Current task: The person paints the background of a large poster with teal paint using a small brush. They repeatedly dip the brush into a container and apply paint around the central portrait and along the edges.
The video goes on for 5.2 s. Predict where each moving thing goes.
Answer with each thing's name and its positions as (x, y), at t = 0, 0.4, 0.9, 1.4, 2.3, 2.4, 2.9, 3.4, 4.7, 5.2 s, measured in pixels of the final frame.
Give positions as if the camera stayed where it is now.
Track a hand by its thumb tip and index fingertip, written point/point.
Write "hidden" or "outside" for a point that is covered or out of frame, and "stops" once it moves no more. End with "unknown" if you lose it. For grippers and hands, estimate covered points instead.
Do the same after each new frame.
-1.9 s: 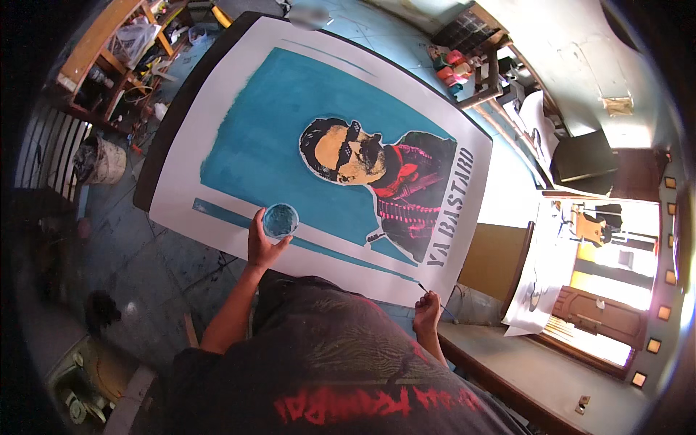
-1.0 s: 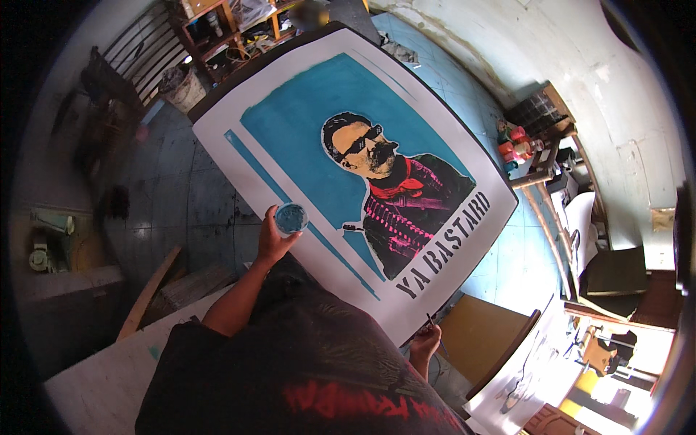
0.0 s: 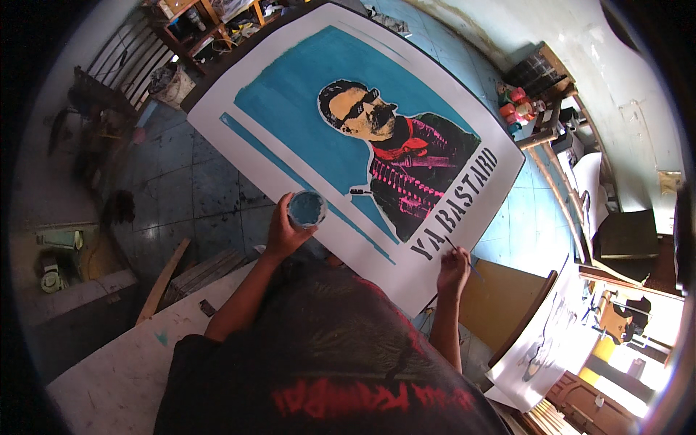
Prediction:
small round tub of teal paint: (307, 209) (340, 208) (342, 213) (333, 210) (297, 142) (298, 143) (290, 136) stops
thin blue-handled paintbrush: (461, 256) (398, 223) (380, 218) (406, 216) (406, 172) (408, 171) (430, 189) (408, 157) (400, 165) (402, 162)
left hand: (315, 229)/(291, 194) (342, 234)/(326, 190) (346, 241)/(327, 194) (337, 234)/(318, 192) (308, 157)/(278, 136) (309, 157)/(278, 135) (302, 146)/(270, 127) stops
right hand: (460, 250)/(460, 251) (376, 216)/(377, 212) (360, 215)/(361, 209) (381, 208)/(384, 206) (387, 166)/(388, 165) (387, 167)/(388, 166) (414, 186)/(414, 185) (387, 160)/(388, 157) stops

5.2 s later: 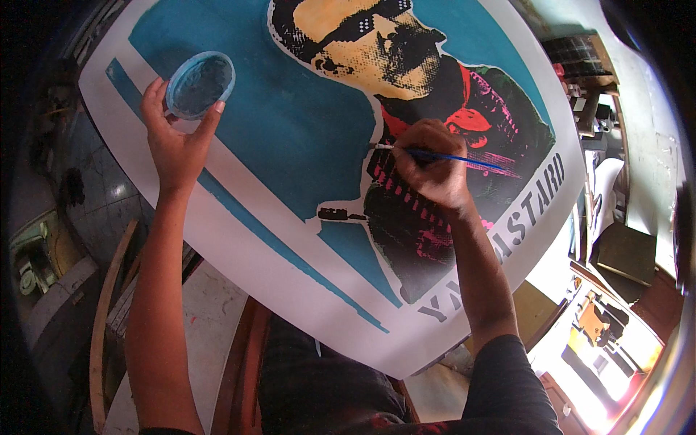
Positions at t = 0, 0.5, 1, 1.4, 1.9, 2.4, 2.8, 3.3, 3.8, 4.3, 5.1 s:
small round tub of teal paint: (200, 86) (198, 85) (198, 86) (198, 86) (198, 86) (200, 85) (199, 86) (196, 87) (221, 94) (205, 98) (156, 108)
thin blue-handled paintbrush: (439, 156) (441, 158) (440, 157) (440, 152) (440, 149) (461, 142) (430, 123) (466, 243) (498, 349) (456, 365) (452, 343)
left hand: (223, 106)/(163, 79) (221, 106)/(163, 79) (223, 107)/(166, 79) (222, 105)/(163, 79) (219, 105)/(163, 78) (222, 104)/(164, 80) (225, 106)/(163, 81) (227, 107)/(167, 82) (249, 120)/(194, 89) (229, 125)/(183, 93) (168, 137)/(132, 101)
right hand: (401, 150)/(403, 145) (402, 152)/(405, 148) (402, 151)/(405, 147) (405, 142)/(409, 140) (404, 136)/(408, 133) (420, 129)/(426, 118) (396, 110)/(393, 101) (438, 230)/(441, 228) (471, 331)/(473, 328) (435, 346)/(437, 343) (440, 323)/(441, 324)

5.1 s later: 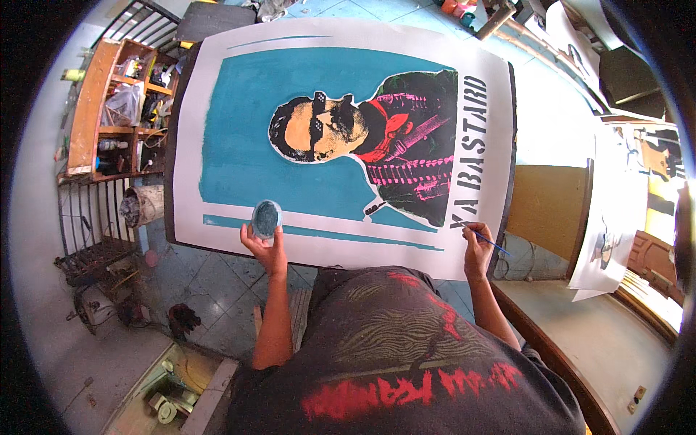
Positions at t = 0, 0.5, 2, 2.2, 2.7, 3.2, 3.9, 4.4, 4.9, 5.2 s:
small round tub of teal paint: (266, 220) (253, 221) (279, 216) (287, 215) (294, 200) (307, 202) (304, 209) stops
thin blue-handled paintbrush: (482, 236) (491, 253) (462, 275) (447, 257) (404, 282) (372, 256) (364, 209) (362, 215) stops
left hand: (278, 228)/(244, 225) (263, 228)/(233, 223) (290, 231)/(259, 201) (297, 231)/(267, 199) (299, 221)/(287, 180) (308, 225)/(305, 182) (253, 59)/(247, 62) stops
right hand: (465, 229)/(467, 229) (477, 243)/(478, 243) (452, 260)/(453, 259) (439, 245)/(439, 244) (400, 265)/(399, 264) (364, 234)/(366, 233) (360, 188)/(362, 190) (364, 196)/(366, 197) stops

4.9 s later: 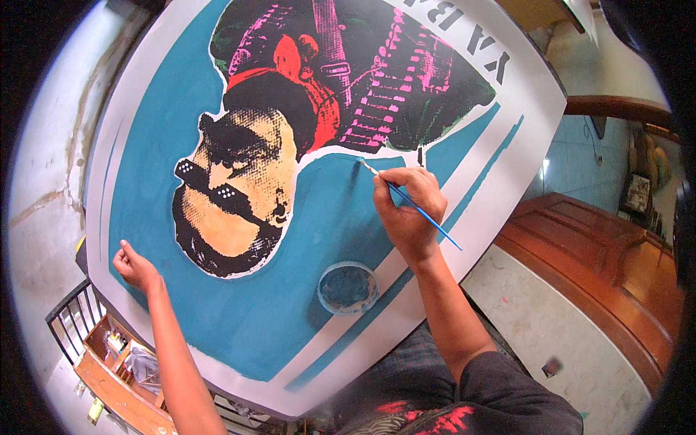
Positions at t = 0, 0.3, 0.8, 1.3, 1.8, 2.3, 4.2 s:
thin blue-handled paintbrush: (410, 201) (414, 202) (419, 205) (424, 208) (431, 211) (447, 209) (418, 209)
right hand: (379, 182)/(384, 181) (382, 181)/(387, 179) (389, 180)/(394, 178) (395, 183)/(401, 182) (402, 184)/(409, 184) (417, 183)/(425, 184) (390, 186)/(393, 186)

